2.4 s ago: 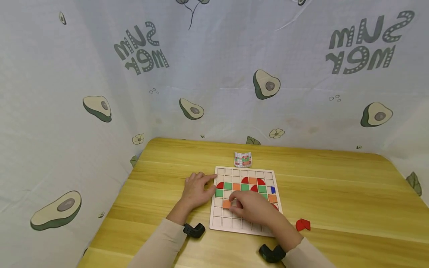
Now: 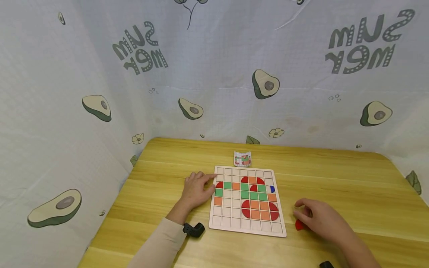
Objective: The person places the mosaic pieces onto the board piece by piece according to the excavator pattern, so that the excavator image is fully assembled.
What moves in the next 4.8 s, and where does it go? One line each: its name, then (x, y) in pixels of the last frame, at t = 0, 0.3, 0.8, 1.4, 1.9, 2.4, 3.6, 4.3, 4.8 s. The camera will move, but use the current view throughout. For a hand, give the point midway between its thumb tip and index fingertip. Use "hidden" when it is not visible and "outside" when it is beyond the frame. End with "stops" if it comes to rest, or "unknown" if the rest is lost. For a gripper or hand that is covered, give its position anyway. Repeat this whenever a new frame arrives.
red quarter-circle tile: (298, 226) (298, 226) (294, 220) (293, 211) (294, 212) (292, 209) (219, 212) stops
red quarter-circle tile: (304, 222) (304, 221) (298, 217) (292, 203) stops
right hand: (302, 214) (307, 223) (301, 222) (301, 214) (302, 216) (300, 215) (228, 216) (228, 213) (245, 207)

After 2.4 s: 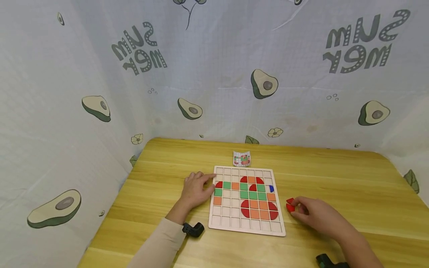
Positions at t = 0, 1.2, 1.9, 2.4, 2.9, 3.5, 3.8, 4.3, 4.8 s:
red quarter-circle tile: (291, 208) (218, 212) stops
red quarter-circle tile: (290, 201) (290, 201) (290, 201) (290, 201) (291, 201) (291, 202) (291, 202) (269, 205) (227, 212)
right hand: (299, 214) (227, 215) (227, 213) (244, 207) (289, 202) (296, 205) (296, 206) (275, 209) (234, 217)

